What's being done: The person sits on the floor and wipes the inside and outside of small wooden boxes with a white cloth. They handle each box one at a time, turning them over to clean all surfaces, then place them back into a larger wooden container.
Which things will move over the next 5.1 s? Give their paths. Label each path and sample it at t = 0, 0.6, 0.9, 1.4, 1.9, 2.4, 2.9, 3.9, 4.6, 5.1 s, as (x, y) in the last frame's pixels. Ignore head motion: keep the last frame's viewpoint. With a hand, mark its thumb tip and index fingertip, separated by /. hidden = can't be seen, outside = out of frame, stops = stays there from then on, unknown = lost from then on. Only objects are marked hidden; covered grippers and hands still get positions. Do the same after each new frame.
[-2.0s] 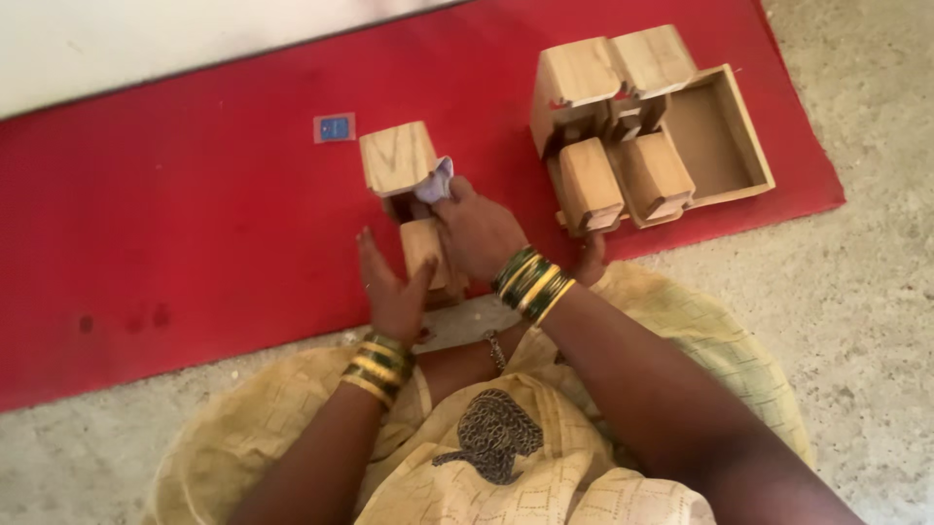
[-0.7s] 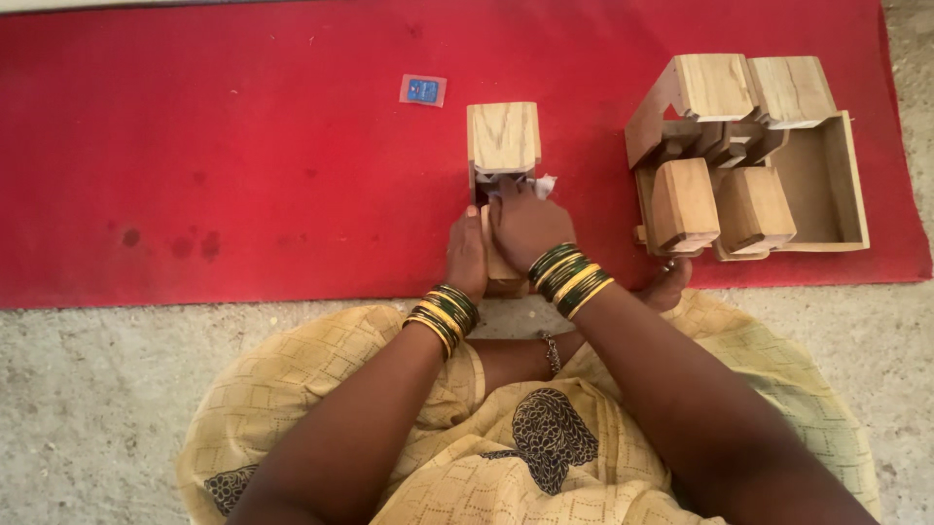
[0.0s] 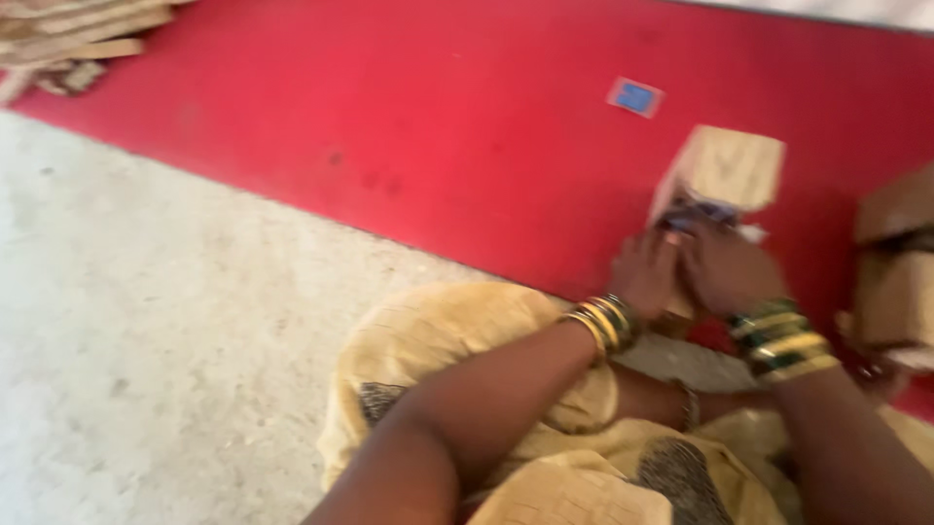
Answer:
wooden toy truck body: (703, 207) (712, 218) (688, 232) (686, 228) (686, 230) (690, 231) (687, 233) (680, 233) (702, 261) (701, 304)
white cloth: (709, 219) (726, 223) (759, 263) (712, 258) (690, 311) (664, 257) (619, 260) (745, 258) (788, 225) (760, 273)
left hand: (677, 258)/(681, 224) (678, 251)/(669, 230) (647, 244)/(645, 243) (653, 244)/(664, 248) (643, 250)/(632, 234) (632, 247)/(636, 227) (609, 255)/(604, 253) (684, 283)/(658, 244) (705, 285)/(678, 213) (711, 311)/(709, 233)
right hand: (681, 237)/(684, 222) (702, 249)/(719, 254) (755, 281)/(759, 274) (705, 285)/(706, 247) (701, 316)/(692, 304) (735, 260)/(726, 238) (726, 263)/(709, 256) (776, 267)/(763, 234) (788, 236)/(806, 197) (754, 276)/(763, 264)

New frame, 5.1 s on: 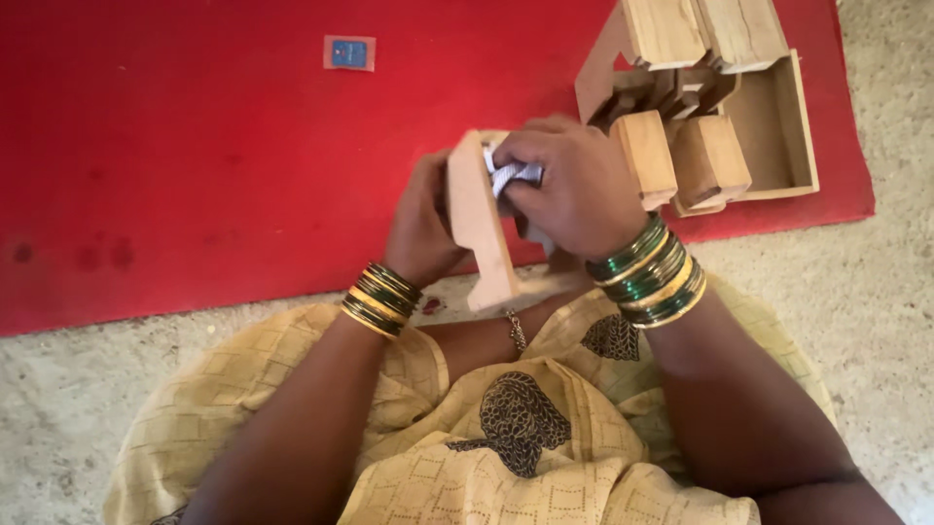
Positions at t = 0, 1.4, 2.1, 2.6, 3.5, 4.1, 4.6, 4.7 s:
wooden toy truck body: (489, 222) (480, 216) (496, 210) (476, 180) (481, 227) (415, 177) (412, 183) (421, 186)
white cloth: (511, 175) (490, 151) (517, 171) (515, 188) (476, 182) (547, 126) (507, 161) (509, 145)
left hand: (498, 224)/(466, 153) (494, 226)/(453, 156) (499, 220)/(462, 151) (475, 189)/(430, 136) (491, 219)/(471, 153) (394, 165)/(434, 163) (392, 175)/(461, 163) (405, 167)/(462, 163)
right hand: (508, 179)/(509, 166) (505, 166)/(497, 153) (547, 171)/(521, 153) (540, 198)/(512, 192) (489, 193)/(471, 169) (547, 102)/(530, 83) (512, 164)/(496, 134) (507, 164)/(501, 128)

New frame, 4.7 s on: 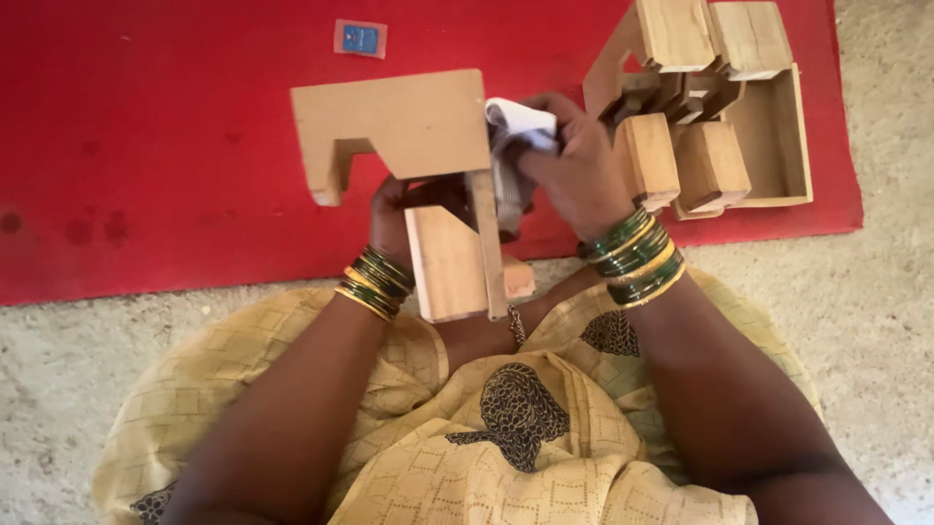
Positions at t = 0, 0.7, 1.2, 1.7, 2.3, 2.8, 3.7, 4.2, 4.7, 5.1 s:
wooden toy truck body: (430, 178) (434, 157) (485, 137) (580, 98) stops
white cloth: (517, 143) (465, 218) (468, 202) (560, 139) (650, 104) (609, 205) hidden hidden (525, 203) (561, 176)
left hand: (410, 159)/(468, 158) (443, 161)/(426, 151) (454, 170)/(452, 144) (471, 181)/(474, 170) (464, 174)/(466, 166) (467, 219)/(456, 190) (457, 251)/(453, 214) (472, 251)/(467, 218) (429, 252)/(434, 236) (453, 281)/(458, 266)
right hand: (514, 161)/(509, 125) (479, 230)/(463, 206) (466, 231)/(485, 149) (548, 155)/(573, 116) (647, 118)/(655, 98) (606, 153)/(591, 164) (566, 179)/(556, 138) (552, 216)/(566, 194) (533, 225)/(521, 187) (563, 180)/(550, 154)

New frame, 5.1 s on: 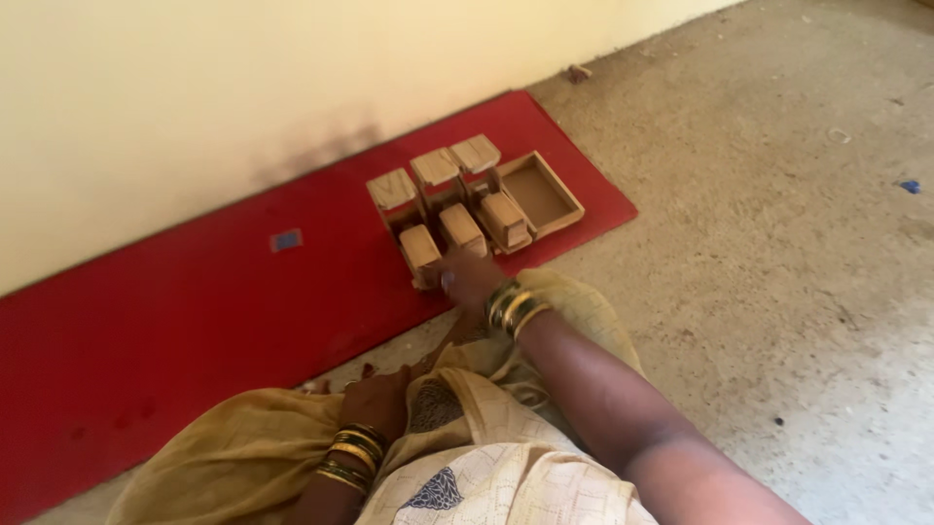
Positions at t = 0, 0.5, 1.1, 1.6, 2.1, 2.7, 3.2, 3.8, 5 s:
white cloth: (448, 279) (565, 207) (583, 201) (541, 197) (446, 274) (387, 282) (395, 274) hidden hidden
shallow wooden tray: (537, 195) (543, 194) (563, 174) (433, 196) (340, 296) (329, 315) (337, 302) (356, 302) (353, 296)
left hand: (402, 384)/(406, 373) (416, 427)/(432, 393) (442, 424)/(442, 394) (322, 298)/(360, 289) (275, 323)/(303, 317) (329, 327)/(353, 354) (349, 328)/(370, 338) (379, 354)/(360, 341) (342, 351)/(324, 314)
right hand: (449, 280)/(435, 268) (560, 206)/(564, 194) (581, 204)/(573, 204) (534, 187)/(524, 165) (436, 235)/(435, 263) (399, 279)/(384, 260) (405, 266)/(393, 255) (366, 340)/(348, 338) (433, 244)/(418, 244)

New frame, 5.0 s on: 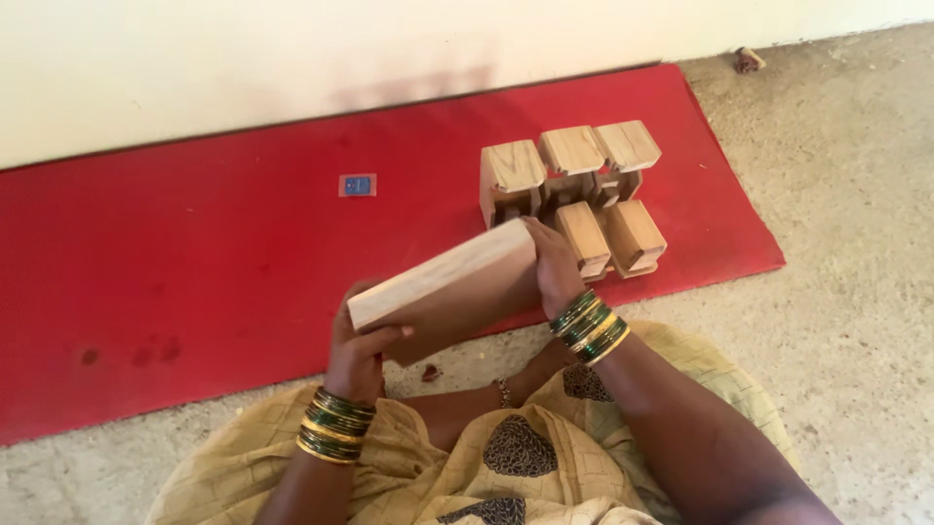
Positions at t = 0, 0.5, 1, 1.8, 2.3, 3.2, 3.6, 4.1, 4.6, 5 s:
white cloth: hidden (467, 279) (417, 308) (471, 283) (498, 271) (511, 234) (515, 235) (468, 302) (526, 234) (480, 255)
shallow wooden tray: (450, 292) (465, 315) (465, 290) (457, 342) (476, 338) (440, 306) (454, 306) (462, 327) (473, 298) (443, 291)
left hand: (402, 329)/(388, 280) (472, 333)/(454, 297) (450, 317)/(438, 299) (443, 321)/(433, 286) (412, 310)/(423, 356) (357, 294)/(364, 305) (336, 285)/(365, 289) (478, 346)/(462, 301) (475, 327)/(444, 285) (448, 311)/(430, 292)
right hand: (528, 230)/(508, 222) (481, 271)/(469, 267) (444, 336)/(421, 322) (473, 281)/(479, 313) (501, 266)/(491, 253) (522, 240)/(509, 232) (529, 237)/(513, 247) (478, 283)/(473, 286) (527, 233)/(516, 227) (493, 253)/(473, 241)

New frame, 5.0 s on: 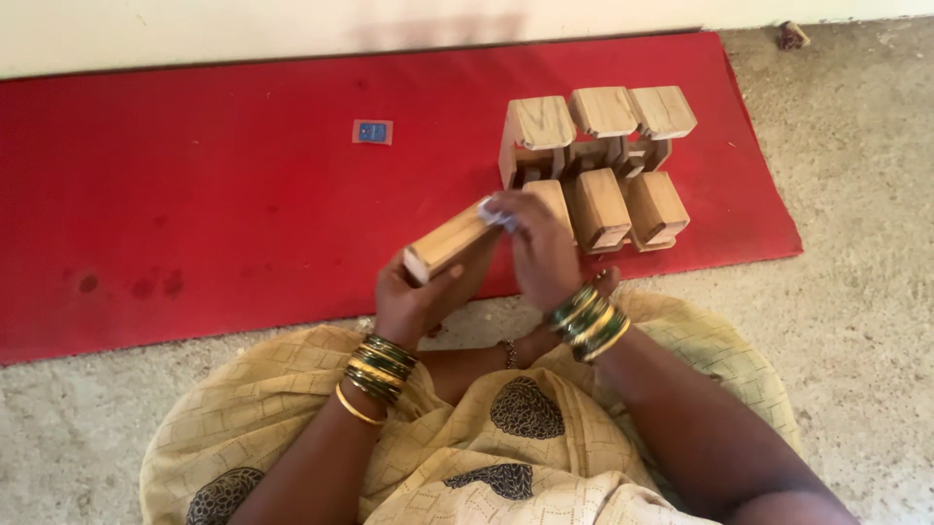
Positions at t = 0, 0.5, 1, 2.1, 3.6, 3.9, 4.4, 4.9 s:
white cloth: (498, 216) (499, 227) (464, 226) (490, 228) (452, 315) (456, 309) (687, 191) (739, 207)
shallow wooden tray: (454, 251) (428, 249) (450, 277) (483, 278) (442, 246) (423, 243) (673, 100) (736, 160)
left hand: (457, 272)/(440, 251) (348, 238)/(373, 230) (364, 242)/(417, 235) (450, 318)/(419, 224) (432, 284)/(391, 212) (413, 256)/(371, 213) (405, 261)/(427, 232) (443, 285)/(452, 267)
right hand: (510, 216)/(492, 201) (501, 229)/(493, 219) (480, 238)/(465, 224) (494, 231)/(500, 226) (462, 312)/(440, 305) (459, 315)/(435, 301) (680, 189)/(675, 178) (720, 211)/(724, 201)

